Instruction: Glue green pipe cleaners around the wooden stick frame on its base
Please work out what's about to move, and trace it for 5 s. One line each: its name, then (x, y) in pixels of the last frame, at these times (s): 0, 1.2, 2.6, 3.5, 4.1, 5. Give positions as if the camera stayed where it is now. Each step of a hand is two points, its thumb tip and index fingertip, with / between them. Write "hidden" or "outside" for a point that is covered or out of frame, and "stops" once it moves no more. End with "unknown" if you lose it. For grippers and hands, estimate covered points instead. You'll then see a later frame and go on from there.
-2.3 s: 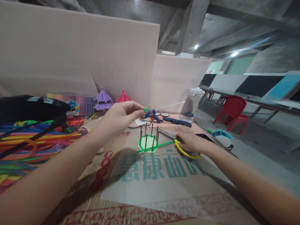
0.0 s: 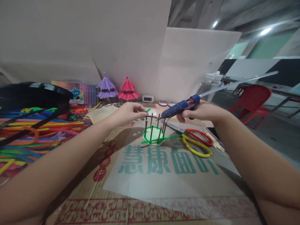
blue hot glue gun: (184, 106) (176, 111) (175, 112) (183, 109) (183, 108) (185, 99)
wooden stick frame on green base: (154, 131) (148, 130) stops
short green pipe cleaner piece: (148, 110) (146, 111) (148, 116) (148, 115) (147, 113) (145, 107)
left hand: (150, 115)/(147, 116) (144, 115)/(144, 115) (147, 119)/(141, 121) (147, 118)/(143, 120) (147, 117)/(142, 119) (144, 110)/(140, 114)
right hand: (179, 115)/(183, 121) (171, 120)/(174, 119) (171, 122)/(169, 118) (180, 118)/(183, 119) (179, 118)/(178, 117) (180, 102)/(180, 112)

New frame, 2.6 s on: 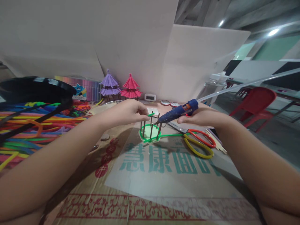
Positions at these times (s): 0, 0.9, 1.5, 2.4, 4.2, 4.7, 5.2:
blue hot glue gun: (181, 111) (187, 109) (187, 108) (190, 99) hidden (162, 105) (162, 105)
short green pipe cleaner piece: (151, 115) (151, 114) (150, 112) (149, 106) (155, 107) (159, 114) (160, 115)
left hand: (150, 118)/(144, 120) (150, 117)/(146, 119) (150, 116)/(145, 117) (147, 109)/(143, 112) (151, 108)/(147, 111) (155, 113)/(152, 114) (157, 115)/(156, 117)
right hand: (174, 122)/(172, 117) (183, 118)/(186, 119) (182, 118)/(181, 117) (184, 102)/(183, 112) unknown

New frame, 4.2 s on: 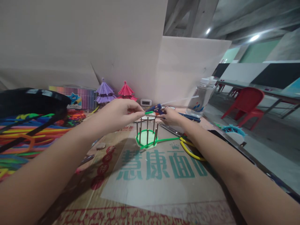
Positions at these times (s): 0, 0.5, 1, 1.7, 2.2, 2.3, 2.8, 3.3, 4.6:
short green pipe cleaner piece: (149, 113) (153, 120) (154, 121) (150, 129) stops
left hand: (146, 114)/(142, 117) (150, 119)/(147, 120) (152, 122)/(150, 123) (150, 135)/(151, 131) (152, 135)/(150, 133) (152, 135)/(149, 134) (152, 135)/(150, 134) (153, 122)/(150, 121) (154, 127)/(152, 128)

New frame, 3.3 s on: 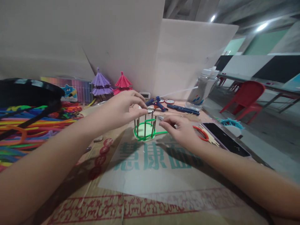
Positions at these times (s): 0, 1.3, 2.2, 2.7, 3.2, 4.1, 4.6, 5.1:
left hand: (150, 113)/(147, 113) (151, 119)/(149, 120) (145, 112)/(150, 113) (142, 124)/(145, 118) (148, 126)/(148, 124) (148, 125)/(148, 124) (146, 124)/(146, 123) (152, 119)/(153, 120)
right hand: (160, 121)/(161, 126) (152, 127)/(149, 128) (160, 123)/(157, 116) (151, 114)/(146, 116) (150, 118)/(148, 122) (152, 120)/(148, 123) (158, 112)/(151, 116) (159, 122)/(156, 124)

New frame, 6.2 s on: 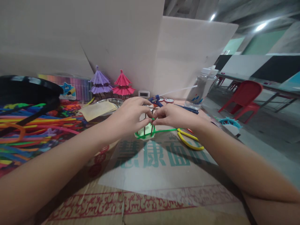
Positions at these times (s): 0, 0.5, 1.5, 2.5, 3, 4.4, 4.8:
short green pipe cleaner piece: (153, 120) (147, 123) stops
long green pipe cleaner: (159, 131) (159, 131) (152, 133) (154, 142) (155, 141) (150, 145) (150, 145)
left hand: (151, 118)/(151, 119) (149, 112)/(154, 114) (144, 131)/(136, 107) (139, 127)/(138, 130) (136, 125)/(135, 127) (135, 128)/(133, 106) (144, 134)/(142, 117)
right hand: (153, 123)/(154, 125) (159, 117)/(156, 118) (161, 136)/(158, 135) (178, 137)/(171, 139) (172, 137)/(169, 138) (161, 144)/(161, 142) (161, 143)/(161, 142)

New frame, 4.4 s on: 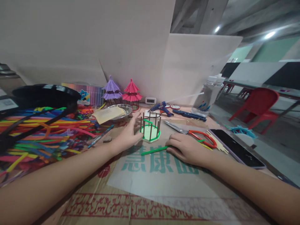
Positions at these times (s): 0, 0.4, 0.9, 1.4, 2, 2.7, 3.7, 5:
left hand: (142, 132)/(141, 112) (151, 139)/(149, 123) (150, 141)/(150, 128) (151, 141)/(152, 123) (151, 141)/(152, 124) (151, 139)/(151, 126) (151, 140)/(151, 124) (151, 140)/(152, 123)
right hand: (168, 149)/(167, 148) (168, 149)/(168, 148) (167, 123)/(158, 121) (163, 132)/(153, 125) (161, 133)/(153, 127) (170, 126)/(161, 126) (168, 129)/(156, 124) (164, 131)/(154, 122)

